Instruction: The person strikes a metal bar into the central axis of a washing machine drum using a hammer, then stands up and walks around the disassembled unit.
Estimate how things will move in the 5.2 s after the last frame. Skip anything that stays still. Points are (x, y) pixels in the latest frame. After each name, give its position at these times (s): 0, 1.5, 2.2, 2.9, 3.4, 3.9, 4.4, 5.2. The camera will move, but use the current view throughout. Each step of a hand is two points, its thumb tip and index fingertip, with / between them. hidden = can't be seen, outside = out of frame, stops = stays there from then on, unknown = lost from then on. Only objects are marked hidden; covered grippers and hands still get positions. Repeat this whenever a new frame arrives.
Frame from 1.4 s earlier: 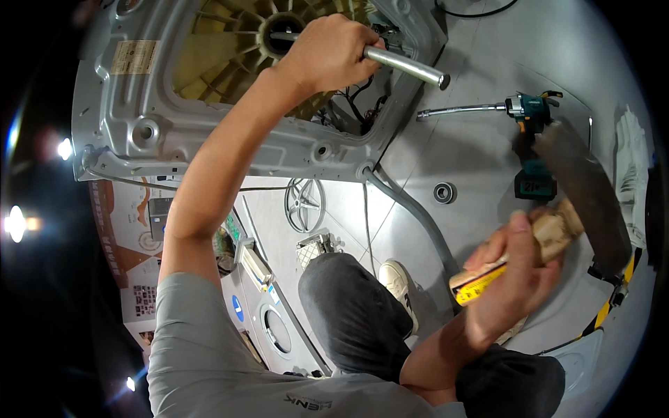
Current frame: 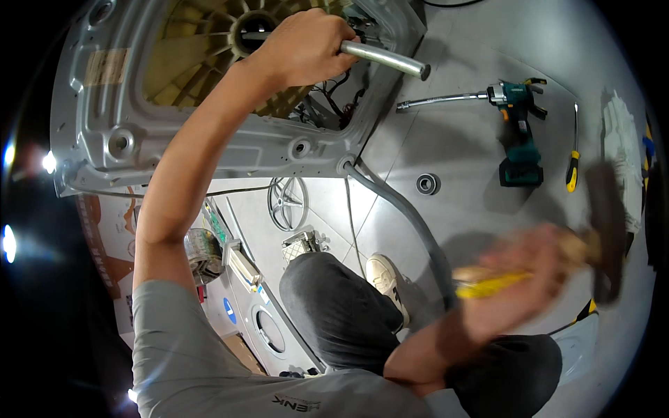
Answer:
long steel bar: (349, 48) (348, 62) (344, 69) (347, 63) (344, 62) (352, 46) (356, 45) (353, 52)
wooden-handled hammer: (567, 254) (534, 228) (522, 225) (520, 223) (522, 224) (506, 220) (512, 220) (526, 235)
left hand: (340, 53)/(339, 47) (338, 64)/(337, 59) (336, 74)/(337, 68) (343, 67)/(348, 62) (340, 67)/(349, 60) (345, 51)/(340, 45) (351, 49)/(346, 41) (350, 55)/(349, 49)
right hand: (546, 233)/(546, 223) (501, 219)/(508, 216) (486, 218)/(496, 216) (485, 216)/(492, 215) (488, 216)/(493, 217) (470, 219)/(480, 212) (484, 210)/(493, 207) (491, 215)/(498, 214)

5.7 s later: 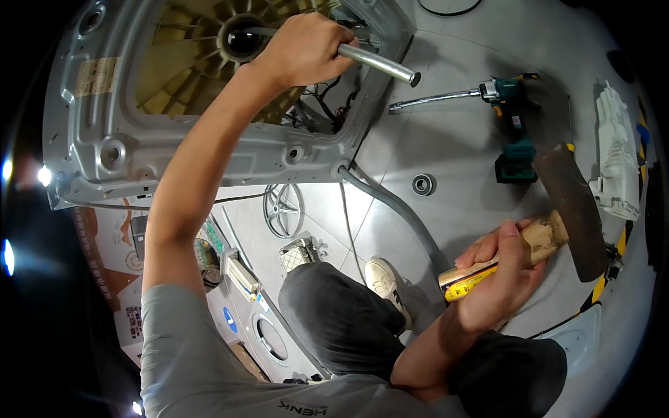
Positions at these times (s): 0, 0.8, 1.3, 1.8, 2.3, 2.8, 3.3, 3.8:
long steel bar: (345, 50) (336, 67) (356, 58) (345, 51) (340, 55) (349, 52) (347, 46) (333, 46)
wooden-handled hammer: (539, 239) (501, 205) (513, 207) (511, 200) (567, 212) (571, 216) (563, 204) (564, 206)
left hand: (337, 54)/(331, 47) (330, 67)/(327, 65) (358, 55)/(345, 58) (351, 46)/(332, 51) (343, 59)/(344, 54) (347, 56)/(351, 52) (339, 51)/(336, 45) (335, 47)/(340, 41)
right hand: (511, 220)/(518, 216) (462, 199)/(473, 194) (480, 199)/(489, 194) (479, 192)/(487, 190) (544, 197)/(545, 194) (549, 197)/(554, 193) (531, 192)/(538, 190) (531, 183)/(534, 184)

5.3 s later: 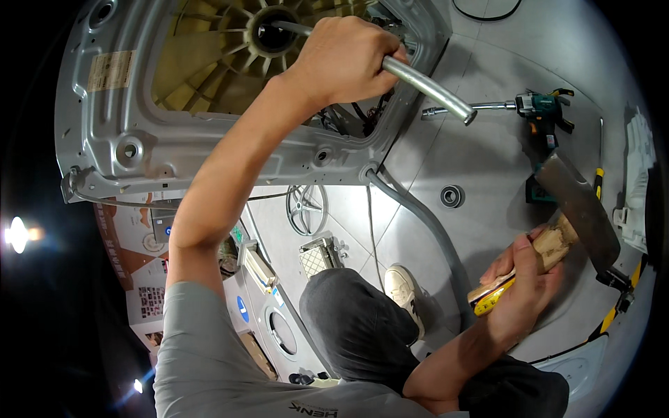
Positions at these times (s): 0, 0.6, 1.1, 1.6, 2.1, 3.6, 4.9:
long steel bar: (389, 64) (379, 48) (372, 40) (386, 63) (365, 55) (369, 47) (379, 35)
wooden-handled hammer: (551, 245) (582, 282) (519, 219) (565, 286) (488, 212) (588, 307) (576, 260)
left hand: (392, 55)/(377, 58) (392, 44)/(369, 45) (374, 44)/(370, 37) (380, 64)/(376, 59) (371, 53)/(360, 47) (379, 47)/(366, 48) (392, 35)/(379, 31)
right hand: (523, 238)/(532, 232) (564, 264)/(569, 253) (477, 213)/(492, 210) (544, 265)/(554, 254) (446, 203)/(462, 199) (567, 275)/(571, 259) (549, 240)/(542, 218)

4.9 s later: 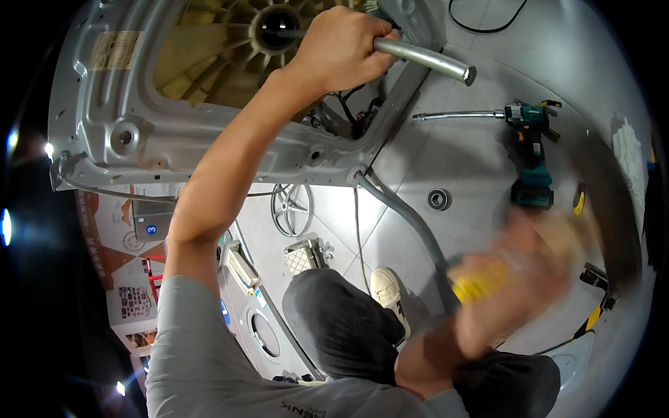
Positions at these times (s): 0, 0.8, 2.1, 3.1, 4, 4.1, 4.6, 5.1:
long steel bar: (380, 44) (372, 79) (374, 80) (52, 308) (169, 364) (169, 379) outside outside
left hand: (393, 45)/(381, 41) (367, 79)/(369, 73) (373, 80)/(370, 78) (31, 305)/(59, 304) (172, 345)/(171, 358) (167, 354)/(166, 367) outside outside
right hand: (534, 229)/(526, 211) (532, 238)/(538, 232) (537, 245)/(544, 238) unknown

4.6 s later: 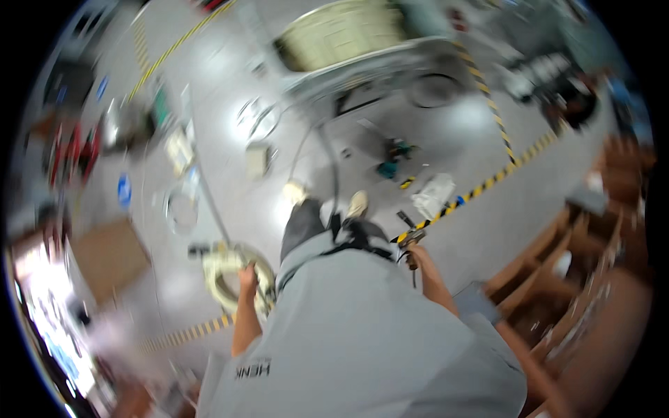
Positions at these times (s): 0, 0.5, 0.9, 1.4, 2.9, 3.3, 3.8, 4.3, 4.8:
long steel bar: (240, 268) (243, 292) (219, 249) (184, 222) (153, 56) (156, 47) (172, 33) (164, 38) (159, 42)
wooden-handled hammer: (412, 247) (382, 200) hidden hidden (169, 130) hidden hidden hidden hidden
left hand: (253, 262)/(254, 271) (238, 276)/(242, 284) (214, 235)/(223, 245) (181, 203)/(184, 212) (160, 59)/(155, 58) (164, 49)/(159, 51) (181, 35)/(177, 34) (175, 39)/(171, 39) (169, 43)/(164, 43)
right hand: (405, 245)/(405, 251) (381, 206)/(382, 214) (298, 151)/(301, 158) (309, 139)/(312, 144) (163, 126)/(163, 131) (158, 109)/(156, 113) (157, 111)/(154, 115) (156, 119)/(153, 123) (157, 126)/(154, 132)

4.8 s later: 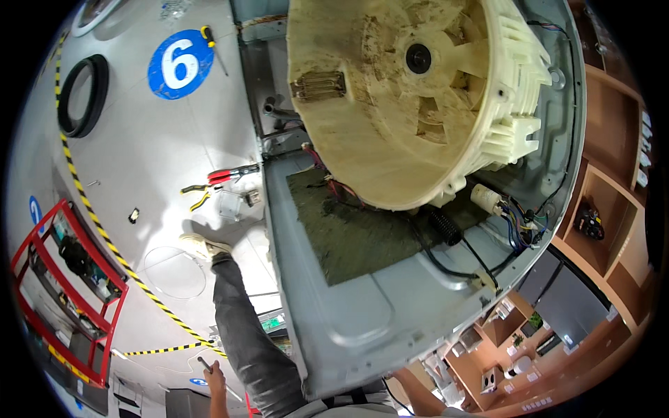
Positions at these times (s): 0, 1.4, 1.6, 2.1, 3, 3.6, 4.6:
long steel bar: (217, 377) (191, 364) (191, 365) (181, 360) (181, 371) (233, 380) (371, 265)
wooden-handled hammer: hidden (359, 363) (355, 362) (353, 380) (341, 363) (347, 364) hidden
left hand: (216, 360)/(216, 366) (198, 362)/(200, 368) (197, 357)/(198, 365) (187, 354)/(189, 362) (185, 360)/(186, 369) (246, 366)/(241, 377) (381, 273)/(360, 271)
right hand: (376, 358)/(378, 359) (351, 366)/(350, 368) (341, 373)/(341, 367) (341, 388)/(343, 384) (337, 366)/(333, 369) (348, 363)/(334, 371) (431, 309)/(422, 318)

